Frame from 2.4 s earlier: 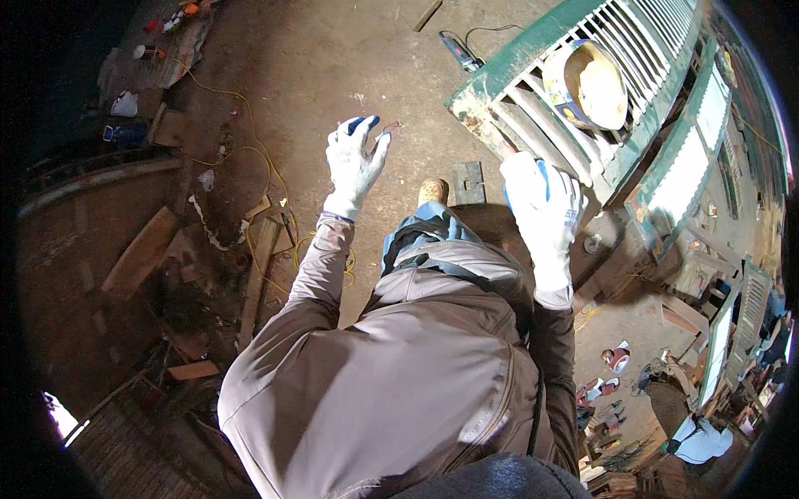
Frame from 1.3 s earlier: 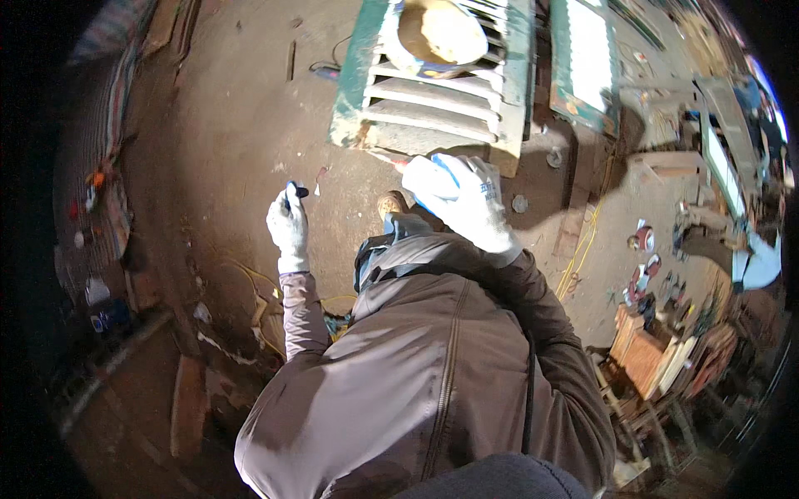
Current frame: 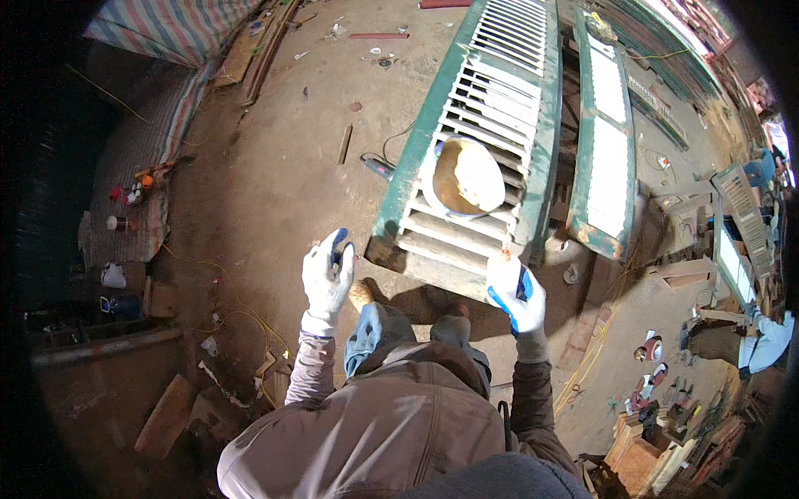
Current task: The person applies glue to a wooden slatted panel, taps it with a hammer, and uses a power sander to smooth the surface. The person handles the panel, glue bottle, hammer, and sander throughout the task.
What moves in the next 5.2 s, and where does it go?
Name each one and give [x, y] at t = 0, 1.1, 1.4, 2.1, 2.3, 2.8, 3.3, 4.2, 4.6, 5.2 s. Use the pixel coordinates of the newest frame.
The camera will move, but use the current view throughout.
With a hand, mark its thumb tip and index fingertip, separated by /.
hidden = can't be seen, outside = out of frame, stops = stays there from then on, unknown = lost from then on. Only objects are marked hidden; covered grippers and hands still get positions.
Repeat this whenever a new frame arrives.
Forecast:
white glue bottle with red cap: [504, 271] [393, 125] [344, 65] [347, 3] outside outside outside outside outside outside
round tub of filler powder: [463, 178] [448, 118] [375, 52] [368, 11] [369, 9] [389, 5] outside outside outside outside
left hand: [350, 247]/[343, 231] [319, 156]/[328, 135] [341, 83]/[356, 81] [359, 24]/[366, 26] [358, 13]/[367, 13] [378, 11]/[389, 11] outside outside outside [574, 7]/[576, 12]
right hand: [496, 285]/[508, 259] [411, 160]/[442, 150] [342, 95]/[369, 80] [338, 17]/[358, 13] [346, 1]/outside outside outside outside outside outside

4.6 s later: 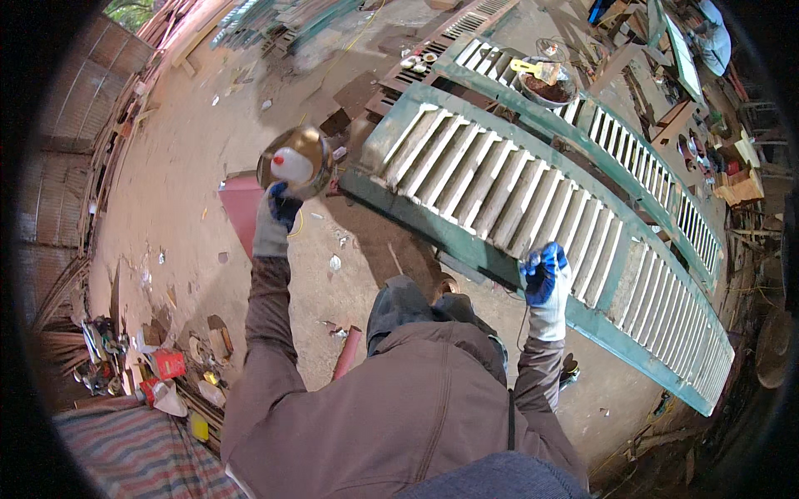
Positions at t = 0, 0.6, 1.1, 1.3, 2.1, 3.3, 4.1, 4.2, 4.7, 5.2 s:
white glue bottle with red cap: [291, 166] [441, 62] [468, 58] [460, 47] [466, 51] stops
round tub of filler powder: [296, 163] [445, 64] [470, 65] [463, 55] [466, 64] stops
corded disc sander: [558, 388] [558, 388] [558, 388] [558, 388] [558, 388] [568, 377] [613, 445] [623, 453] [625, 464] [641, 447]
left hand: [275, 190]/[279, 186] [427, 70]/[437, 73] [458, 77]/[457, 70] [457, 48]/[465, 55] [377, 270]/[373, 269] [529, 390]/[535, 383] [572, 460]/[588, 438] [583, 469]/[594, 445] [582, 479]/[580, 461] [596, 470]/[604, 447]
right hand: [551, 246]/[544, 256] [535, 373]/[524, 366] [434, 412]/[422, 405] [434, 408]/[432, 399] [452, 456]/[450, 450] [552, 382]/[556, 384] [588, 437]/[583, 439] [600, 446]/[594, 447] [622, 454]/[627, 454] [642, 438]/[642, 434]

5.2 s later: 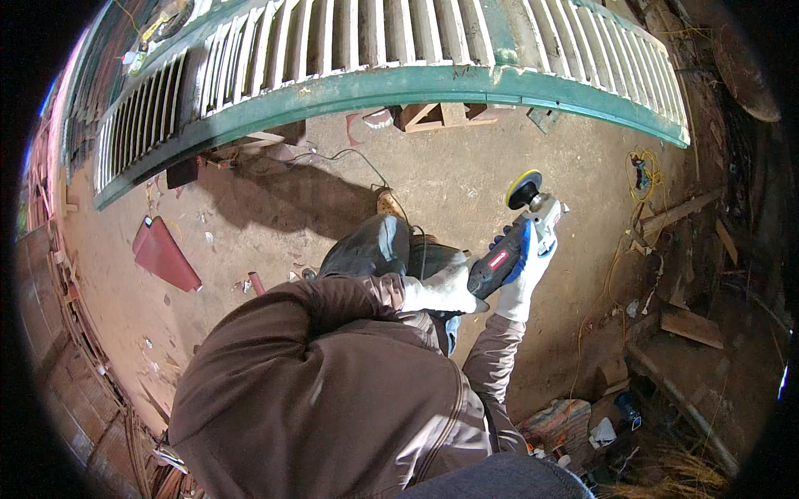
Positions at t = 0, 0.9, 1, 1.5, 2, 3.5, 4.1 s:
corded disc sander: [513, 245] [497, 143] [508, 144] [537, 158] [555, 155] [458, 149] [583, 163]
left hand: [481, 307]/[483, 264] [496, 193]/[501, 185] [504, 198]/[507, 189] [519, 209]/[514, 202] [518, 208]/[524, 191] [350, 65]/[343, 38] [331, 43]/[322, 19]
right hand: [526, 225]/[543, 219] [476, 177]/[522, 138] [486, 175]/[531, 138] [511, 180]/[556, 158] [525, 172]/[571, 156] [427, 164]/[470, 143] [549, 156]/[590, 166]

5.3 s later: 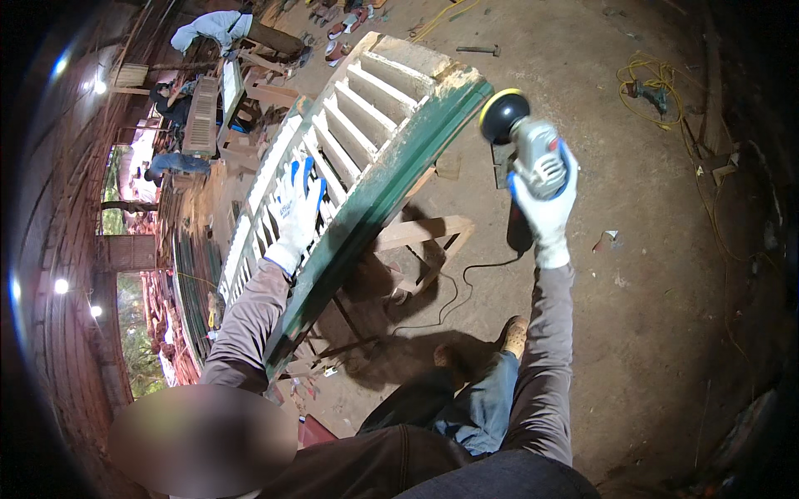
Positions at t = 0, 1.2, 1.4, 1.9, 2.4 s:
corded disc sander: [533, 152] [519, 159] [545, 132] [563, 286] [465, 406]
left hand: [319, 188]/[308, 162] [337, 185]/[320, 160] [336, 186]/[318, 161] [343, 175]/[324, 154] [331, 390]/[313, 372]
right hand: [508, 177]/[555, 140] [500, 196]/[539, 128] [522, 162]/[563, 112] [554, 273]/[595, 246] [451, 406]/[496, 390]

